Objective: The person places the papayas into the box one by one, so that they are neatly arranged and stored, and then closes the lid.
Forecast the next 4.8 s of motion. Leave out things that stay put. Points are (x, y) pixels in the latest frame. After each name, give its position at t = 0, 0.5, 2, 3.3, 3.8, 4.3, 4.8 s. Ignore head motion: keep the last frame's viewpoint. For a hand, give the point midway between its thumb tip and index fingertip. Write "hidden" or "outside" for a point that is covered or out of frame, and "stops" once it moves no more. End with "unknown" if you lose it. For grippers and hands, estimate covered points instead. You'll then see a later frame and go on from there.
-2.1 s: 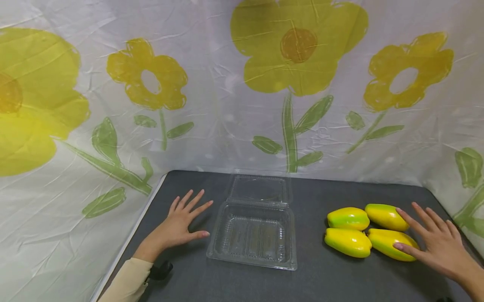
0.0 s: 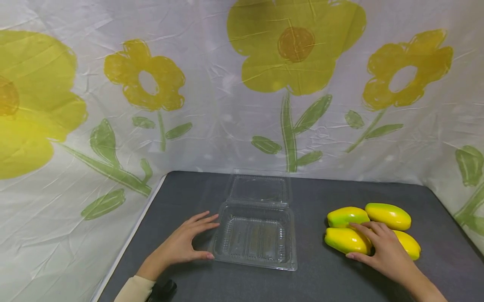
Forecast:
yellow-green papaya: (347, 242) (347, 241) (341, 236) (307, 222) (291, 220) (279, 219) (268, 219)
right hand: (342, 239) (343, 241) (337, 236) (303, 221) (289, 219) (278, 218) (267, 217)

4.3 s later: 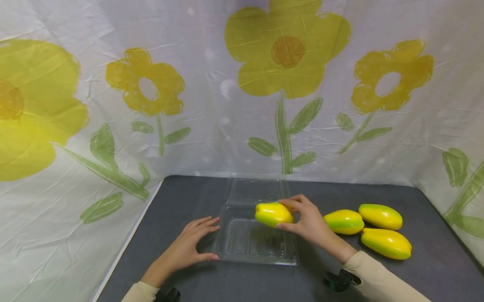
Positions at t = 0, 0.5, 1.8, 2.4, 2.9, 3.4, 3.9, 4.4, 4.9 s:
yellow-green papaya: (274, 215) (263, 215) (241, 217) (238, 219) stops
right hand: (273, 214) (262, 213) (240, 215) (237, 216) stops

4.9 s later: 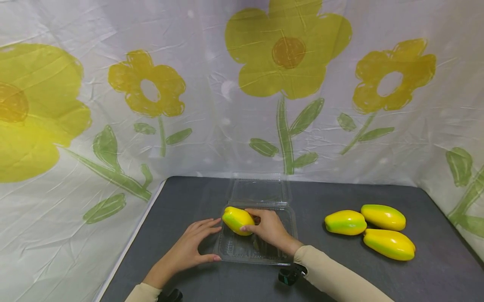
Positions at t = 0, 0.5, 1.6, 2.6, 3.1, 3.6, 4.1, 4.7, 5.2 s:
right hand: (238, 218) (238, 218) (240, 219) (252, 218) (275, 215) (306, 211) (327, 210) (341, 212) (343, 217)

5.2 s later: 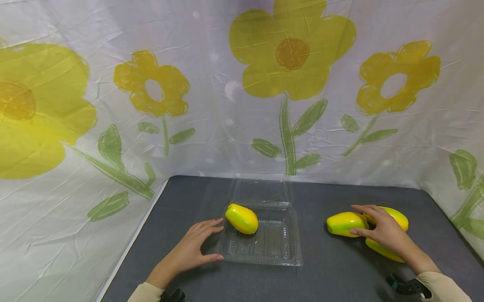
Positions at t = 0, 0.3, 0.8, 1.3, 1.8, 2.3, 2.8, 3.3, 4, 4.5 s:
yellow-green papaya: (348, 224) (348, 224) (348, 224) (347, 224) (347, 224) (347, 223) (342, 221) (336, 220) (325, 218) (318, 217)
right hand: (345, 218) (345, 219) (345, 222) (346, 223) (345, 223) (345, 222) (341, 220) (335, 216) (325, 216) (319, 215)

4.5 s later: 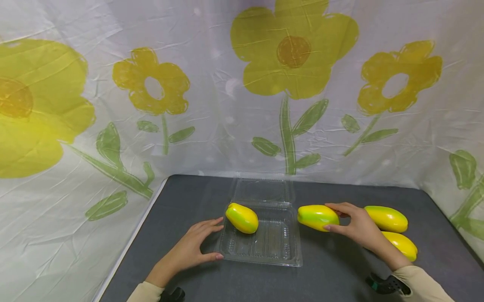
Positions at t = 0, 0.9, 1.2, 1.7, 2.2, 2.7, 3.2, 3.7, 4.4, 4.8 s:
yellow-green papaya: (318, 217) (304, 215) (300, 214) (294, 212) (287, 212) (281, 212) (276, 213) (275, 217) (273, 219) (273, 221)
right hand: (319, 215) (304, 212) (301, 212) (294, 211) (288, 210) (281, 212) (277, 213) (275, 215) (273, 219) (273, 221)

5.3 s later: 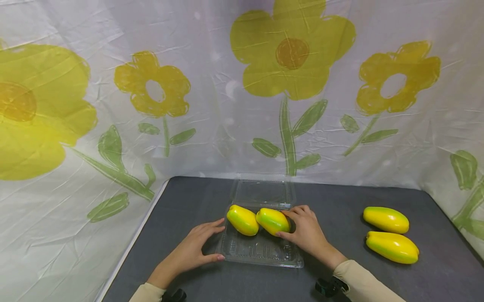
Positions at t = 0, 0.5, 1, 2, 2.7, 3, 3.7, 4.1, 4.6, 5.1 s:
right hand: (274, 223) (274, 223) (279, 221) (303, 221) (325, 225) (337, 224) (363, 230) (372, 233) (382, 238) (388, 242)

